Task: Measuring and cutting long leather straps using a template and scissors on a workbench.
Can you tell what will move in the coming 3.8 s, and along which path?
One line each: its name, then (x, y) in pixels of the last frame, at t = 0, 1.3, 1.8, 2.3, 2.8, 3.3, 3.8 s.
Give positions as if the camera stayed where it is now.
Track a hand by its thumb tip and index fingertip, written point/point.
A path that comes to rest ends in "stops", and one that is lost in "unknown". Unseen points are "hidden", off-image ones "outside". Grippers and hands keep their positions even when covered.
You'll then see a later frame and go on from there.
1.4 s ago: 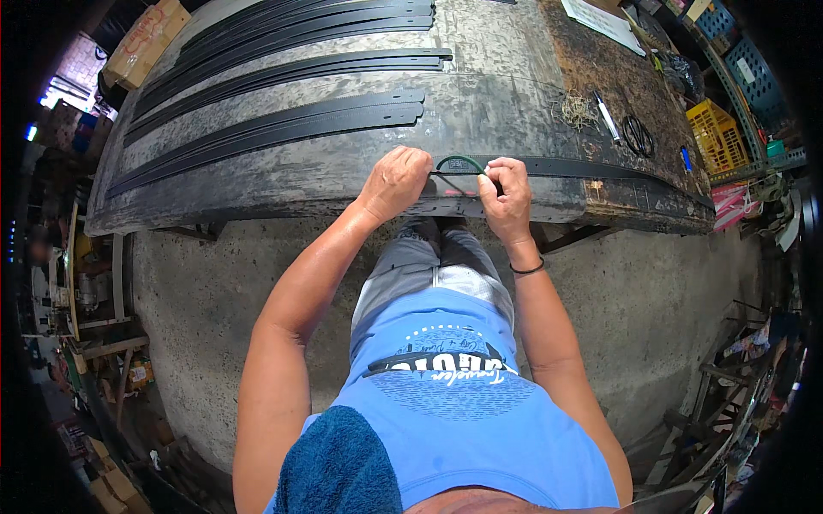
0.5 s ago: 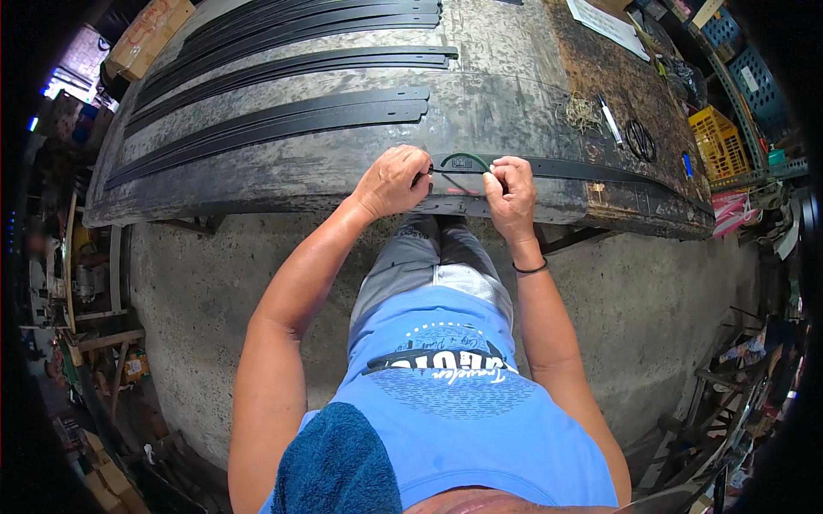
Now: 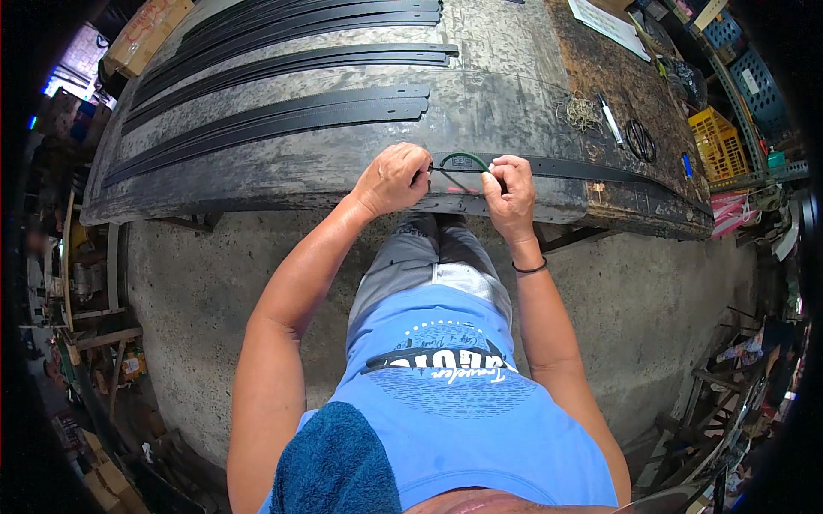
curved green incense coil piece: (472, 155) hidden (491, 128) (471, 141) (472, 142) (463, 152) (463, 152)
right hand: (487, 175)/(493, 174) (631, 253)/(625, 258) (505, 155)/(505, 160) (487, 163)/(491, 166) (487, 163)/(492, 166) (479, 170)/(485, 171) (479, 171)/(484, 170)

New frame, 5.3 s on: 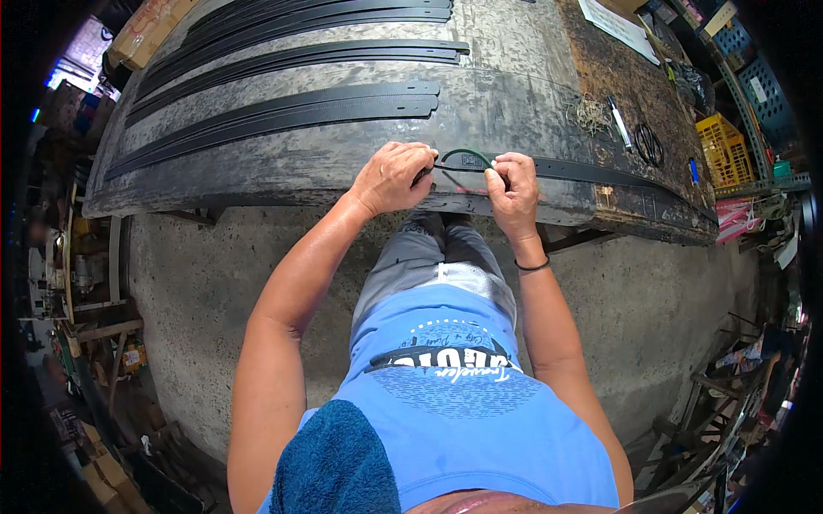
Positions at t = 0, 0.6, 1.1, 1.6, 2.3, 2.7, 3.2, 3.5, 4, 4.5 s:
curved green incense coil piece: (473, 152) (471, 153) (485, 141) (473, 152) (471, 155) (489, 139) (517, 122) (557, 127) (582, 133) (552, 119)
left hand: (424, 178)/(426, 166) (425, 176)/(424, 166) (430, 179)/(437, 167) (426, 173)/(426, 151) (422, 173)/(424, 151) (431, 185)/(436, 165) (414, 198)/(412, 189) (413, 162)/(409, 160) (571, 61)/(570, 54) (465, 156)/(468, 149)
right hand: (490, 172)/(495, 172) (487, 174)/(493, 173) (499, 166)/(503, 169) (490, 172)/(495, 172) (486, 175)/(493, 173) (503, 163)/(506, 168) (529, 148)/(527, 152) (560, 157)/(555, 154) (576, 165)/(571, 164) (552, 147)/(547, 154)

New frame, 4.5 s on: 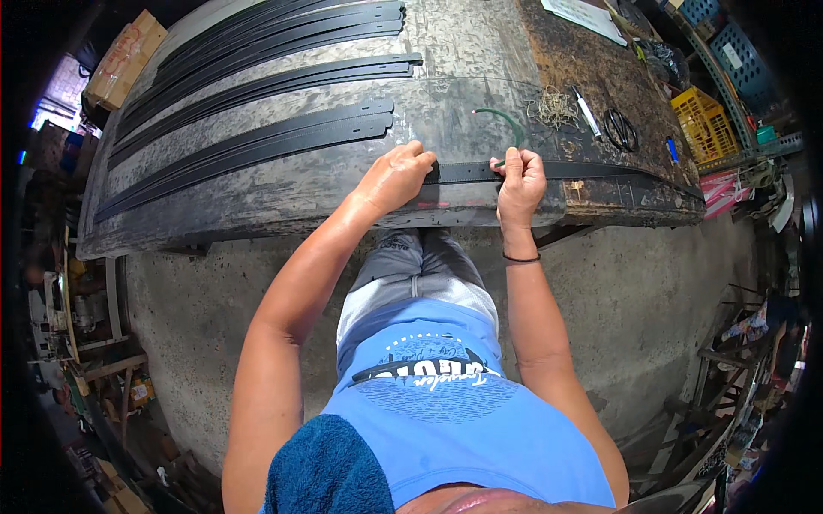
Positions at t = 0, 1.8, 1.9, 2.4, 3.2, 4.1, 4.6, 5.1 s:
curved green incense coil piece: (509, 120) (548, 133) (547, 133) (546, 133) (455, 142) (428, 167) (429, 167) (448, 147)
black leather belt strap: (559, 170) (563, 170) (563, 170) (563, 170) (551, 169) (539, 170) stops
left hand: (425, 169)/(428, 162) (420, 97)/(417, 86) (405, 113)/(402, 103) (379, 173)/(394, 160) (395, 199)/(400, 180) (388, 201)/(385, 191) (387, 200)/(385, 191) (394, 199)/(398, 184)
right hand: (512, 149)/(509, 156) (541, 160)/(534, 161) (542, 161)/(534, 161) (541, 162)/(535, 162) (467, 165)/(467, 172) (448, 185)/(452, 183) (449, 186)/(454, 184) (465, 171)/(465, 175)

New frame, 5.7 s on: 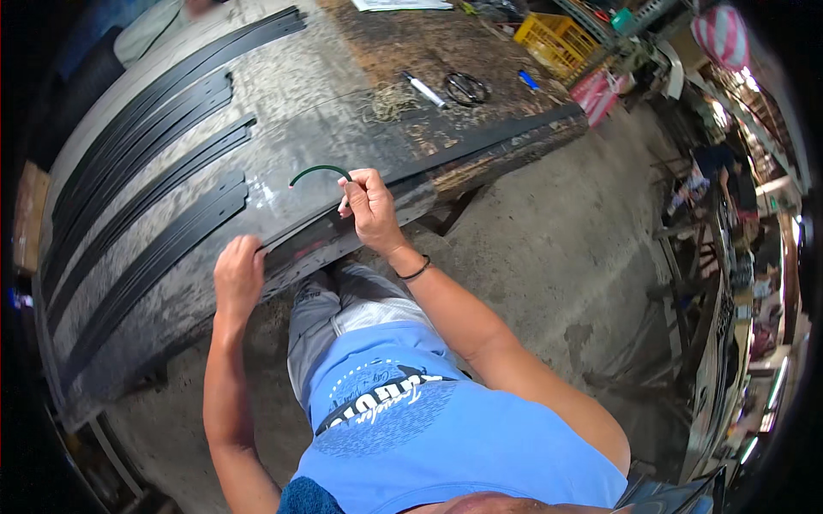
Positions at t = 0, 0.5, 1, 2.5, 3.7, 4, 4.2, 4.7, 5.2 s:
curved green incense coil piece: (328, 167) (379, 166) hidden (314, 185) (403, 122) (402, 124) (398, 124) (324, 187) (328, 162)
black leather belt strap: (431, 161) (286, 221) (251, 239) (154, 306) (162, 300) stops
left hand: (258, 254)/(255, 246) (110, 341)/(97, 328) (315, 212)/(318, 193) (284, 207)/(282, 207) (302, 157)/(298, 156) (346, 79)/(354, 61) (279, 153)/(278, 152) (276, 229)/(271, 221) (269, 215)/(264, 213)
right hand: (348, 184)/(346, 186) (405, 188)/(398, 186) (552, 230)/(551, 232) (332, 197)/(338, 199) (412, 147)/(411, 156) (412, 148)/(410, 156) (407, 150)/(407, 158) (345, 203)/(350, 203) (350, 179)/(353, 183)

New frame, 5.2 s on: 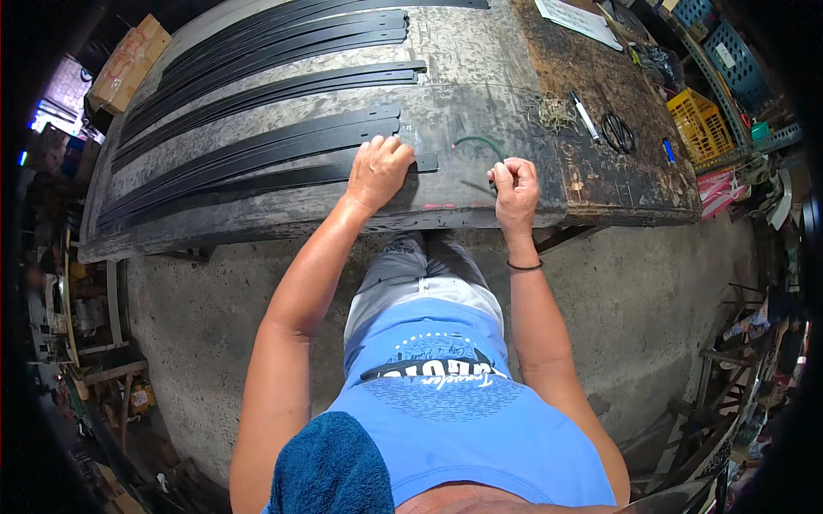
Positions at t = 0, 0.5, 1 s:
curved green incense coil piece: (486, 139) (494, 138) (472, 149)
left hand: (410, 159)/(406, 155) (435, 174)/(441, 163) (427, 174)/(425, 172)
right hand: (500, 164)/(500, 168) (506, 163)/(505, 165) (486, 174)/(490, 178)

